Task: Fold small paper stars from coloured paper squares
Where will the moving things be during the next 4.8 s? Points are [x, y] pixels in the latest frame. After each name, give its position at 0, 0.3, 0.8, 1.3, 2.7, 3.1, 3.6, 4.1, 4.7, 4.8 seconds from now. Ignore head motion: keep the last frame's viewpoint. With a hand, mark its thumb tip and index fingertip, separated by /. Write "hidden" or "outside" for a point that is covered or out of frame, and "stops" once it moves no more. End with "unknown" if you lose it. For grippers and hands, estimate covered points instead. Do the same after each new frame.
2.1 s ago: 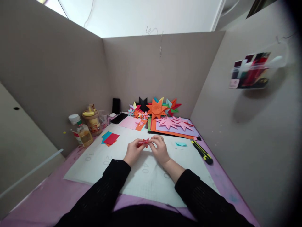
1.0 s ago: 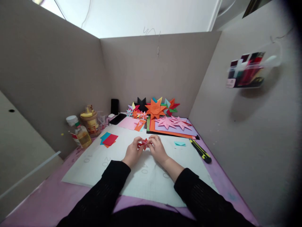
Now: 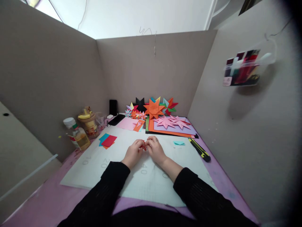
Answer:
left hand: [141, 148]/[146, 147] [141, 146]/[142, 145] [142, 146]/[142, 145] [143, 148]/[144, 146] [145, 146]/[141, 142] [144, 144]/[142, 149] [143, 144]/[142, 148] [145, 146]/[144, 149] [145, 145]/[143, 147] [144, 145]/[142, 149]
right hand: [148, 145]/[145, 146] [150, 143]/[146, 141] [147, 145]/[142, 141] [147, 145]/[143, 144] [147, 144]/[148, 138] [147, 143]/[148, 138] [146, 147]/[147, 140] [148, 143]/[151, 137] [146, 145]/[148, 139] [146, 145]/[148, 139]

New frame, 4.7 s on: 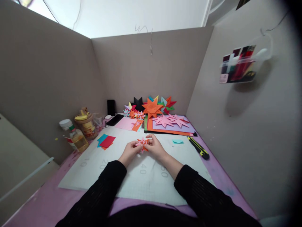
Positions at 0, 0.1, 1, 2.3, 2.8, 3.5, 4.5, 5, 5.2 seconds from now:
small pink and orange paper star: [143, 144] [142, 145] [143, 140] [142, 143] [143, 143] [140, 144] [149, 112] [148, 115] [148, 115]
left hand: [143, 145]/[142, 147] [142, 145]/[140, 149] [134, 136]/[140, 140] [142, 144]/[137, 135] [141, 142]/[139, 139] [141, 141]/[137, 138] [145, 156]/[149, 151] [151, 165]/[151, 158] [149, 162]/[151, 156]
right hand: [145, 145]/[147, 138] [145, 145]/[146, 138] [150, 140]/[148, 140] [146, 141]/[147, 143] [147, 140]/[149, 143] [144, 142]/[146, 144] [152, 113]/[152, 114] stops

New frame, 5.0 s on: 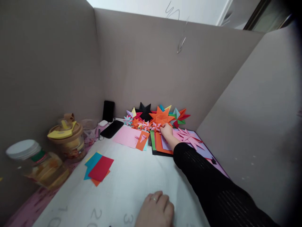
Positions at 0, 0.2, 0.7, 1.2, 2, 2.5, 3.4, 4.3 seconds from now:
red paper square: [101, 168] [101, 168] [101, 168] [104, 165] [148, 186] [150, 186] [150, 174] [153, 179]
stack of blue, yellow and orange paper squares: [92, 163] [92, 163] [92, 163] [92, 163] [100, 169] [113, 170] [141, 172] [148, 170]
left hand: [173, 221]/[171, 207] [170, 218]/[172, 206] [141, 196]/[142, 194] [108, 170]/[103, 160] [99, 168]/[96, 159] unknown
right hand: [161, 128]/[162, 127] [165, 129]/[165, 127] [154, 191]/[152, 191] [155, 193]/[152, 192] [157, 187]/[156, 187] [158, 186]/[157, 184] [164, 179]/[161, 178] [167, 178]/[166, 172]

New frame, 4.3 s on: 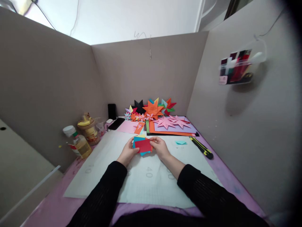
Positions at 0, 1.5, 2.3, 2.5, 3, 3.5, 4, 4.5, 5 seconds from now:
stack of blue, yellow and orange paper squares: [139, 140] [148, 139] [150, 141] [149, 139] [156, 134] [143, 148] stops
right hand: [150, 142]/[151, 140] [151, 140]/[153, 138] [156, 136]/[158, 135] [155, 138]/[158, 134] [159, 137]/[162, 132] [148, 145]/[146, 138] [146, 147]/[147, 135] [146, 147]/[145, 141] [147, 147]/[146, 140]

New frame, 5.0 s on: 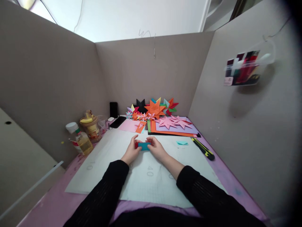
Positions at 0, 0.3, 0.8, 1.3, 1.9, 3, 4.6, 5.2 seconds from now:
red paper square: [150, 144] [151, 145] hidden hidden [149, 147] [149, 146] [149, 138] [148, 134]
stack of blue, yellow and orange paper squares: [144, 146] [144, 145] [144, 147] [142, 147] [142, 147] [142, 147] [110, 141] [110, 141]
right hand: [148, 146]/[147, 139] [153, 141]/[152, 141] [152, 145]/[150, 143] [149, 146]/[148, 143] [150, 145]/[147, 144] [150, 145]/[148, 145] [153, 141]/[151, 139] [153, 145]/[148, 139]

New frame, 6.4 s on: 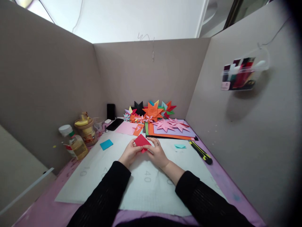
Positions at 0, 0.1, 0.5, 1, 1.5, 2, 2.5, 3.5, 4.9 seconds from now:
red paper square: [142, 142] [143, 142] [144, 146] [144, 147] [145, 144] [150, 143] [150, 144] stops
left hand: [143, 147]/[141, 139] [143, 147]/[141, 139] [142, 144]/[141, 141] [143, 145]/[143, 142] [142, 145]/[140, 138] [147, 149]/[146, 145] [147, 148]/[146, 149] [147, 147]/[144, 150] [146, 146]/[147, 145]
right hand: [148, 150]/[143, 147] [149, 150]/[144, 148] [150, 150]/[145, 148] [149, 150]/[144, 149] [149, 149]/[146, 146] [151, 144]/[150, 143] stops

